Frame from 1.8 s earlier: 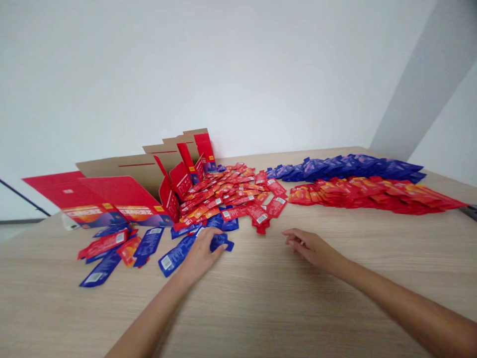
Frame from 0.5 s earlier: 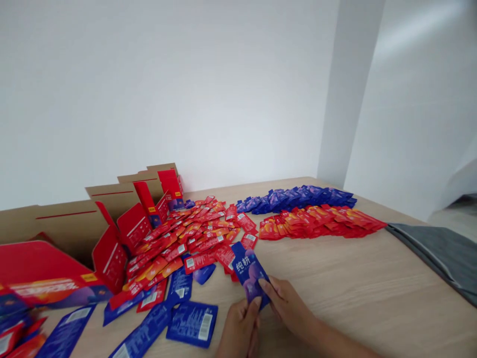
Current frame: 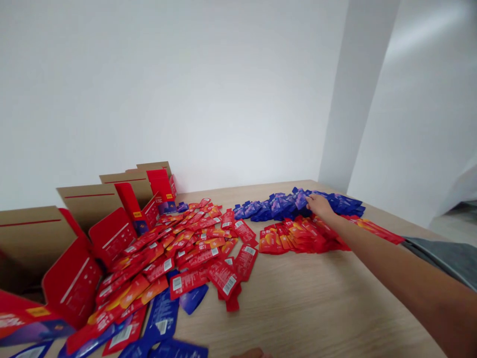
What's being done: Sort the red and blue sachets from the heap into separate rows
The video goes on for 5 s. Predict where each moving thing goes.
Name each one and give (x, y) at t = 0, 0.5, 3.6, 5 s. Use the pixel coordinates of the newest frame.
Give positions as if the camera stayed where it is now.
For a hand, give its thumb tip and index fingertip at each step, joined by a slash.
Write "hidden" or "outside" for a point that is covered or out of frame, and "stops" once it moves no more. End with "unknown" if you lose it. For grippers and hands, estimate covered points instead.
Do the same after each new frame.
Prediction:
blue sachet: (138, 350) (138, 350) (138, 350) (262, 326)
right hand: (303, 196)/(304, 204) (303, 206)/(299, 208) (309, 207)/(305, 211) outside

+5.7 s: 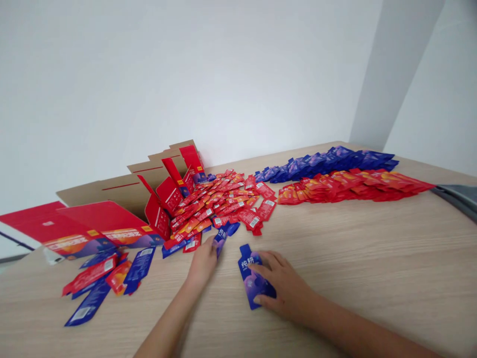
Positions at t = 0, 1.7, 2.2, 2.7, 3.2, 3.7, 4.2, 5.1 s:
blue sachet: (255, 278) (279, 188) (330, 145) hidden hidden hidden hidden hidden
blue sachet: (220, 240) (281, 189) (332, 146) hidden hidden hidden hidden hidden
red sachet: (250, 220) (250, 220) (250, 220) (250, 220) (248, 217) (258, 227) (255, 240) (249, 241)
red sachet: hidden hidden hidden hidden hidden (260, 238) (274, 237) (270, 234)
left hand: (216, 247)/(221, 240) (268, 212)/(275, 219) (273, 215)/(280, 224) (274, 216)/(280, 225) (259, 226)/(255, 212) (255, 242)/(257, 227) (248, 228)/(252, 238) (252, 237)/(253, 233)
right hand: (258, 297)/(249, 266) (289, 190)/(296, 200) (337, 144)/(339, 152) (348, 144)/(346, 153) (279, 222)/(277, 226) (266, 241)/(263, 244) (268, 234)/(269, 236) (278, 233)/(271, 221)

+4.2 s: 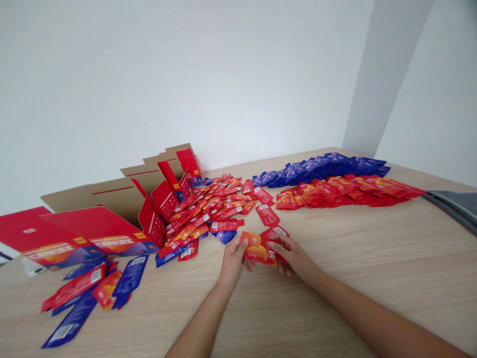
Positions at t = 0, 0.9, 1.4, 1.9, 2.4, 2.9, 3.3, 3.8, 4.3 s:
red sachet: (254, 248) (248, 249) (240, 241) (255, 245) (247, 239) (246, 240) (270, 259) (268, 250) (283, 257)
red sachet: (274, 245) (269, 241) (278, 234) (259, 247) (246, 239) (245, 240) (270, 259) (268, 250) (283, 257)
red sachet: (267, 215) (267, 215) (267, 215) (267, 215) (262, 211) (285, 232) (269, 252) (268, 250) (283, 257)
left hand: (247, 235)/(250, 245) (251, 244)/(252, 240) (243, 239)/(240, 232) (261, 249)/(256, 240) (253, 246)/(244, 235) (252, 243)/(244, 233) (277, 263)/(270, 244) (281, 263)/(267, 248) (287, 267)/(283, 260)
right hand: (267, 242)/(268, 243) (277, 240)/(270, 228) (283, 231)/(281, 240) (272, 241)/(271, 245) (265, 223)/(264, 221) (297, 218)/(286, 220) (268, 232)/(259, 231) (267, 244)/(264, 248) (284, 245)/(276, 244)

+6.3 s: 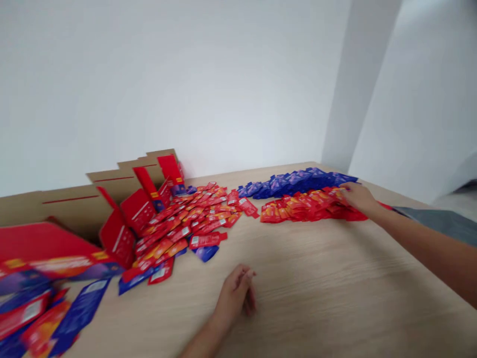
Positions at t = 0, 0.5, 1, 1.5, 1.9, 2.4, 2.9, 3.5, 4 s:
red sachet: (206, 240) (217, 239) (252, 241) (253, 245) (251, 250) (251, 257) (259, 249) (265, 244) (261, 246)
red sachet: hidden hidden hidden (209, 224) (237, 265) (238, 252) (252, 248) (261, 244) (257, 246)
red sachet: hidden hidden hidden hidden (232, 221) (232, 221) (232, 221) (240, 235) (247, 245)
left hand: (252, 270)/(254, 277) (214, 251)/(211, 242) (251, 238)/(252, 242) (213, 230)/(217, 232) (239, 248)/(235, 249) (252, 251)/(254, 254) (244, 232)/(248, 237) (243, 247)/(238, 243) (248, 258)/(243, 256)
right hand: (334, 190)/(330, 191) (267, 262)/(258, 258) (258, 264)/(252, 266) (261, 253)/(262, 270) (260, 265)/(256, 275) (255, 270)/(259, 281) (257, 263)/(259, 270) (266, 250)/(265, 258) (259, 255)/(258, 259)

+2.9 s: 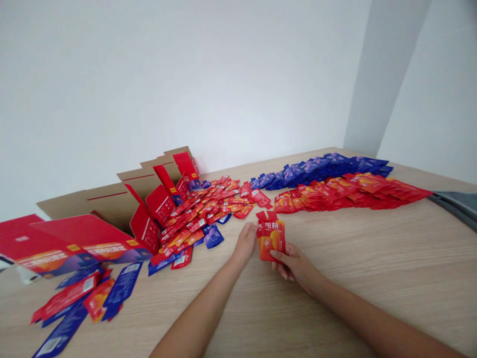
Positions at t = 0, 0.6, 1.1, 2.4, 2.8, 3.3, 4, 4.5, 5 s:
red sachet: (273, 239) (282, 233) (276, 236) (290, 221) (288, 225) (276, 246) (279, 232) (284, 239) (280, 242)
red sachet: (265, 237) (274, 233) (270, 235) (284, 223) (282, 225) (269, 244) (275, 232) (282, 239) (279, 242)
red sachet: (244, 211) (254, 225) (260, 234) (280, 222) (280, 226) (267, 247) (273, 232) (284, 239) (280, 242)
red sachet: (261, 199) (261, 199) (261, 199) (258, 197) (248, 226) (255, 245) (268, 231) (283, 239) (280, 242)
left hand: (257, 222)/(261, 226) (257, 236)/(252, 233) (262, 246)/(257, 244) (269, 211)/(268, 200) (247, 247)/(252, 243) (250, 219)/(247, 227) (277, 243)/(273, 243) (277, 255)/(264, 230) (278, 246)/(271, 231)
right hand: (270, 251)/(273, 258) (279, 239)/(278, 247) (272, 243)/(272, 247) (288, 226)/(283, 224) (286, 231)/(283, 225) (280, 252)/(269, 241) (278, 246)/(273, 238) (278, 256)/(276, 234) (278, 253)/(280, 227)

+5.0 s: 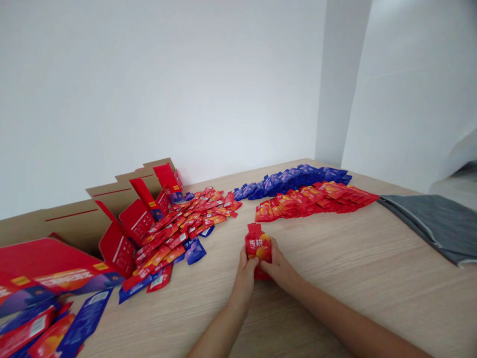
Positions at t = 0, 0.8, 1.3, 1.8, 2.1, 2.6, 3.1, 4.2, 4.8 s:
red sachet: (259, 252) (277, 232) hidden hidden hidden hidden hidden hidden hidden
red sachet: (259, 252) (277, 232) hidden hidden hidden hidden hidden hidden hidden
red sachet: (259, 252) (277, 232) hidden hidden hidden hidden hidden hidden hidden
red sachet: (259, 252) (277, 231) hidden hidden hidden hidden hidden hidden hidden
red sachet: hidden hidden hidden hidden hidden hidden hidden (244, 281) (252, 262)
red sachet: hidden hidden hidden hidden hidden hidden hidden (232, 246) (236, 270)
left hand: (257, 256)/(251, 241) (258, 258)/(251, 246) (262, 259)/(259, 253) (260, 259)/(258, 253) (257, 260)/(254, 249) (198, 235)/(198, 219) (193, 228)/(199, 226) (223, 253)/(226, 247) (240, 250)/(243, 259)
right hand: (258, 263)/(260, 237) (273, 232)/(274, 223) unknown

